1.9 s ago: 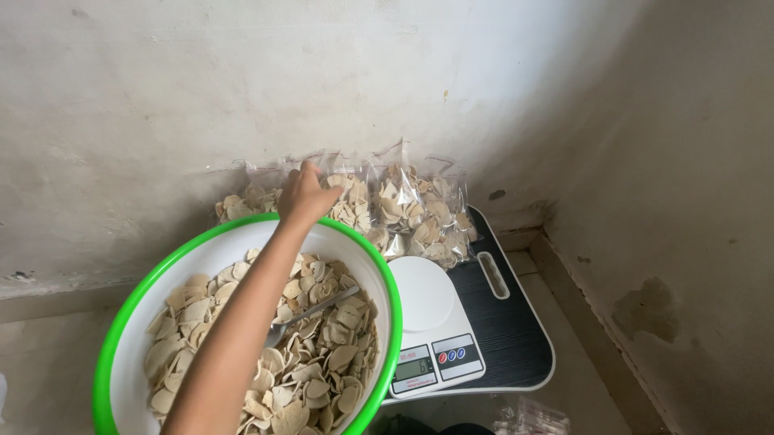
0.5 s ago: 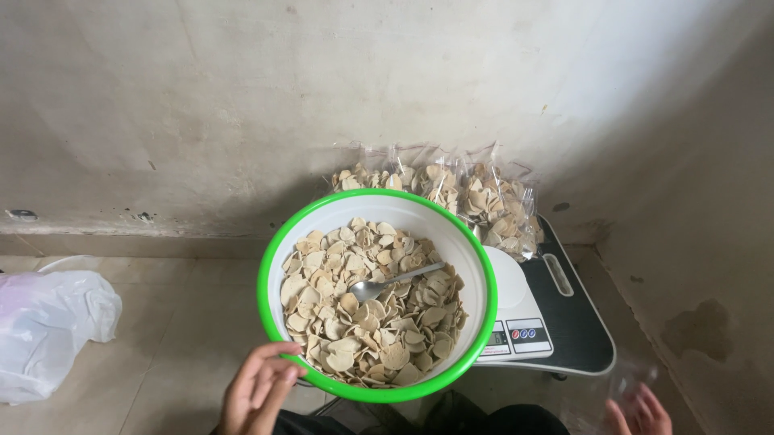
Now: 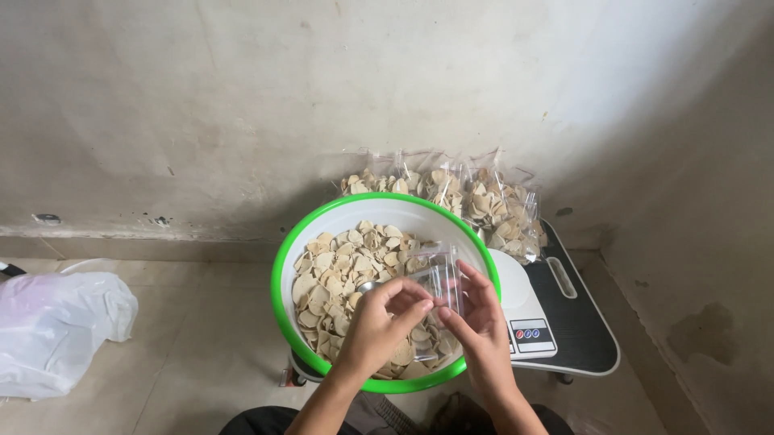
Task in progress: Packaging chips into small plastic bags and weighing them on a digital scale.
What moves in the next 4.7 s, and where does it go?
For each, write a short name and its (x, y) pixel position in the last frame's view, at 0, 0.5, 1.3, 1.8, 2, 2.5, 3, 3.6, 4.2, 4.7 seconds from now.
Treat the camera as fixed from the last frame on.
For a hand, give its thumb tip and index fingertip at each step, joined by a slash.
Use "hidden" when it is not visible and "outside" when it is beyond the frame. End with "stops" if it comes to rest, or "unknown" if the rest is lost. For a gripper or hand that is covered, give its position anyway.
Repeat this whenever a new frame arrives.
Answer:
small clear plastic zip bag: (438, 288) (426, 289) (415, 287) (414, 275) (414, 279) (406, 267) (417, 275) (412, 268) (381, 250) (379, 250)
metal spoon: (377, 285) hidden hidden hidden hidden hidden hidden hidden (403, 278) (407, 283)
left hand: (430, 311)/(433, 304) (392, 288)/(398, 286) (401, 295)/(407, 290) (392, 293)/(397, 285) (391, 292)/(399, 285) (387, 296)/(396, 238) (384, 291)/(408, 255) (385, 273)/(407, 241) (379, 278)/(368, 219) (376, 277)/(364, 221)
right hand: (439, 316)/(456, 263) (485, 285)/(470, 259) (416, 309)/(426, 284) (422, 294)/(421, 283) (417, 302)/(413, 297) (419, 281)/(415, 253) (424, 298)/(397, 273) (430, 278)/(395, 253) (415, 289)/(405, 274) (430, 284)/(422, 276)

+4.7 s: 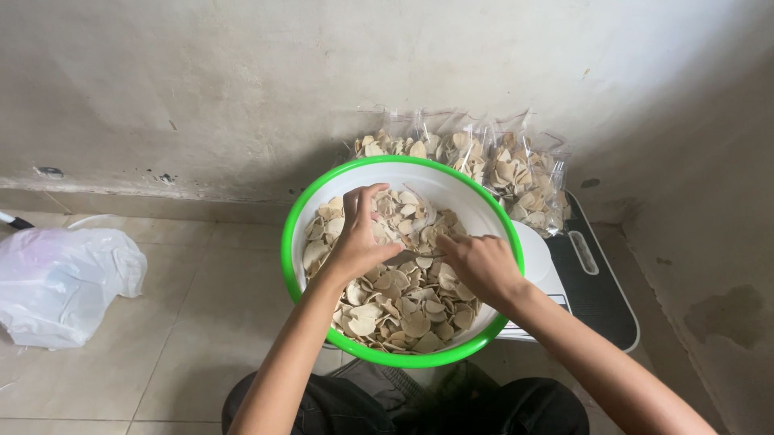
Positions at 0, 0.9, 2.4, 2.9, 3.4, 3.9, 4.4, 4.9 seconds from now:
metal spoon: (423, 253) hidden (440, 193) (450, 145) (402, 268) (412, 279) (445, 197) (408, 182)
right hand: (450, 257)/(443, 248) (471, 210)/(469, 220) (478, 188)/(476, 185) (488, 159)/(488, 150) (421, 267)/(410, 268) (435, 280)/(420, 283) (482, 190)/(467, 192) (438, 178)/(432, 178)

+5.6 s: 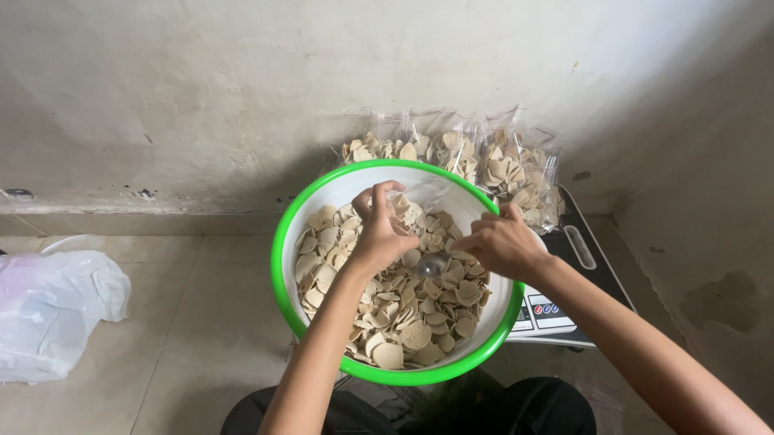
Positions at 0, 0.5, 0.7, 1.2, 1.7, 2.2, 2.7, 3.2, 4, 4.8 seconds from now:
small clear plastic zip bag: (409, 210) (407, 215) (408, 216) (408, 215) (408, 217) (407, 225) (391, 201) (404, 210) (400, 210) (413, 213)
metal spoon: (440, 259) (422, 288) (425, 293) (442, 270) (450, 187) (411, 201) (463, 171) (465, 195) (468, 237) (443, 192)
left hand: (411, 239)/(402, 189) (409, 247)/(403, 194) (408, 246)/(401, 193) (407, 242)/(399, 189) (411, 248)/(400, 194) (429, 254)/(402, 190) (411, 228)/(377, 174) (419, 241)/(396, 187) (414, 237)/(388, 182) (414, 245)/(404, 187)
right hand: (464, 248)/(455, 249) (451, 283)/(435, 282) (449, 286)/(434, 285) (475, 255)/(453, 260) (489, 182)/(478, 173) (451, 193)/(434, 195) (495, 170)/(490, 176) (430, 260)/(417, 262) (495, 224)/(479, 224) (472, 170)/(464, 185)

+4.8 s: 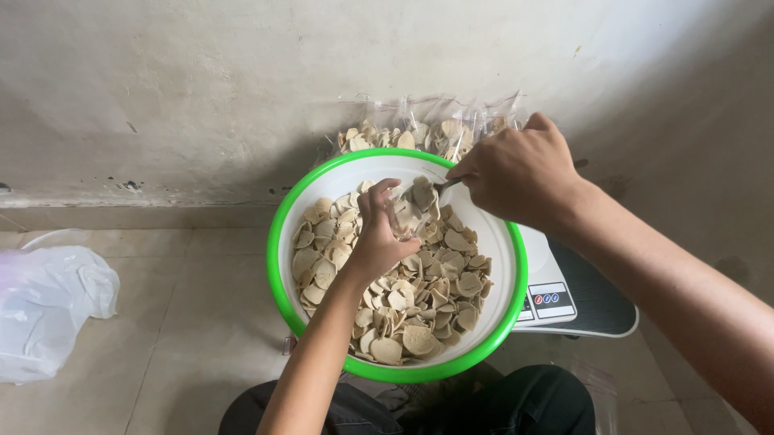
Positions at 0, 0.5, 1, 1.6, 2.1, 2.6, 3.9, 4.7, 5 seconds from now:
small clear plastic zip bag: (409, 209) (409, 208) (376, 196) (388, 199) (389, 196) (401, 212) (392, 199) (405, 213) (397, 212)
metal spoon: (440, 187) (421, 184) (469, 133) (423, 225) (432, 234) (474, 198) (418, 262) (429, 264) (429, 264)
left hand: (411, 242)/(399, 182) (413, 241)/(394, 183) (394, 227)/(358, 174) (404, 223)/(372, 171) (404, 225)/(376, 172) (410, 244)/(385, 177) (414, 228)/(377, 174) (421, 237)/(404, 193) (413, 225)/(398, 206)
right hand: (470, 165)/(461, 180) (463, 184)/(448, 170) (515, 134)/(500, 124) (439, 220)/(429, 221) (444, 236)/(440, 231) (506, 190)/(485, 182) (438, 264)/(427, 259) (411, 242)/(407, 219) (397, 241)/(413, 231)

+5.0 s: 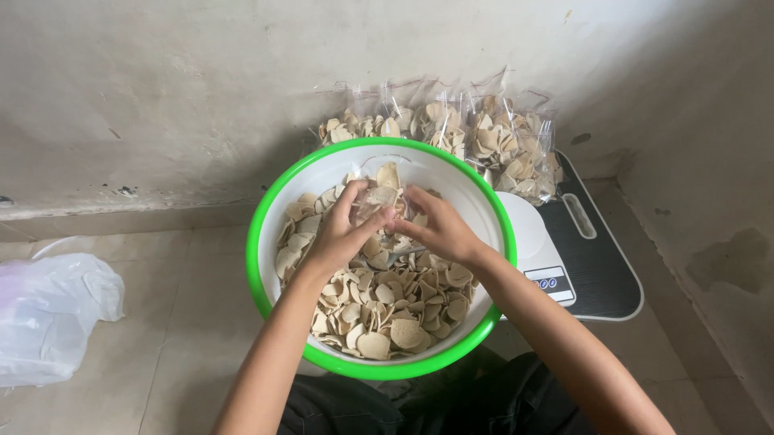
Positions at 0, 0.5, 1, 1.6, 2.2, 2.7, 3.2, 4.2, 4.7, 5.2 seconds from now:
small clear plastic zip bag: (381, 197) (387, 195) (383, 201) (387, 209) (390, 214) (380, 211) stops
left hand: (395, 210)/(382, 190) (397, 212)/(383, 188) (390, 217)/(389, 199) (370, 187)/(384, 174) (391, 245)/(377, 183) (387, 232)/(379, 179) (380, 235)/(380, 192) (376, 231)/(370, 184) (382, 231)/(377, 187) (386, 232)/(383, 187)
right hand: (382, 226)/(400, 215) (389, 216)/(398, 212) (389, 230)/(394, 201) (404, 198)/(401, 202) (422, 189)/(425, 169) (395, 213)/(388, 195) (387, 228)/(383, 198) (386, 221)/(399, 188) (384, 222)/(388, 191) (383, 224)/(392, 176)

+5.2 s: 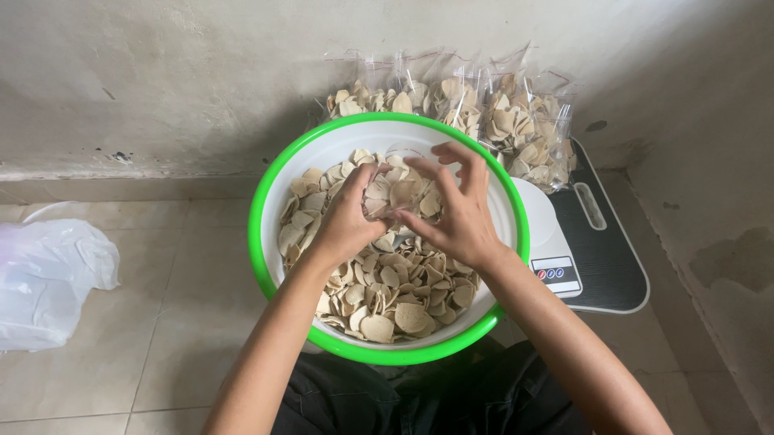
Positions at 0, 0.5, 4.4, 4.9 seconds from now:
small clear plastic zip bag: (391, 192) (393, 197) (544, 219) (548, 218)
right hand: (393, 210)/(406, 159) (390, 220)/(408, 189) (612, 288)/(608, 279) (573, 232)/(573, 209)

